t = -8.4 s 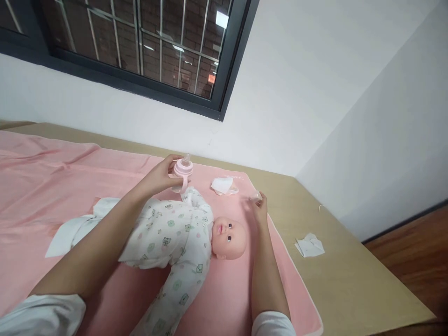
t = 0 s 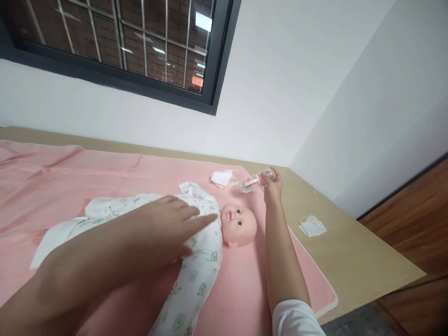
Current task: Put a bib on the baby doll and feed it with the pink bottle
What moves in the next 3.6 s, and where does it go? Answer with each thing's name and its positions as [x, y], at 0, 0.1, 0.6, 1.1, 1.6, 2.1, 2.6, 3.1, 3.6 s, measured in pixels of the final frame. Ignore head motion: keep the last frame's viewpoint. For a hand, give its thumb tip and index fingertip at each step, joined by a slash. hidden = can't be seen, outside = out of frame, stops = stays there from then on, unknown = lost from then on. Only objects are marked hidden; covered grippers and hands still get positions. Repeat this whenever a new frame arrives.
pink baby bottle: [258, 179] [257, 175] [221, 189] [205, 188] [201, 191] [200, 192] [199, 192] [198, 190] [188, 173]
clear bottle cap: [244, 187] [244, 183] [234, 175] [225, 176] [222, 182] [222, 185] [222, 185] [222, 186] [251, 163]
left hand: [189, 231]/[212, 214] [195, 215]/[216, 199] [213, 201]/[220, 154] [213, 206]/[224, 163] [200, 206]/[209, 199] [194, 206]/[209, 196] [196, 208]/[207, 200] [198, 205]/[213, 193] [188, 186]/[195, 172]
right hand: [262, 171]/[271, 167] [262, 168]/[270, 161] [221, 191]/[226, 156] [215, 185]/[219, 160] [210, 197]/[214, 169] [211, 203]/[213, 171] [211, 206]/[213, 172] [214, 200]/[215, 170] [247, 166]/[252, 150]

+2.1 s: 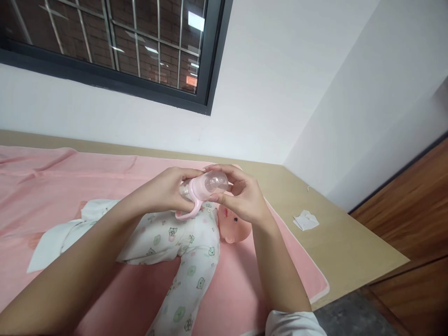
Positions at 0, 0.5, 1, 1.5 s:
pink baby bottle: [196, 189] [195, 189] [194, 188] [184, 172]
clear bottle cap: [217, 182] [217, 182] [217, 183] [245, 161]
left hand: [191, 204]/[205, 193] [193, 205]/[204, 197] [194, 202]/[209, 191] [184, 184]/[191, 171]
right hand: [207, 199]/[208, 169] [207, 201]/[208, 170] [210, 196]/[210, 168] [241, 164]/[246, 149]

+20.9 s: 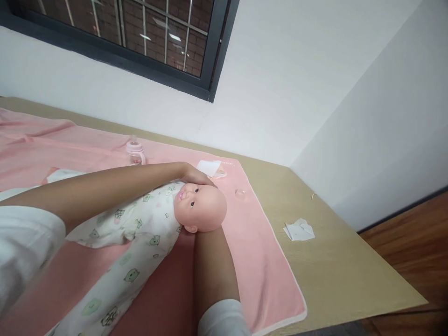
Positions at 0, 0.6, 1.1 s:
right hand: [184, 208]/[197, 209] [223, 173]/[220, 173] [213, 177]/[213, 173]

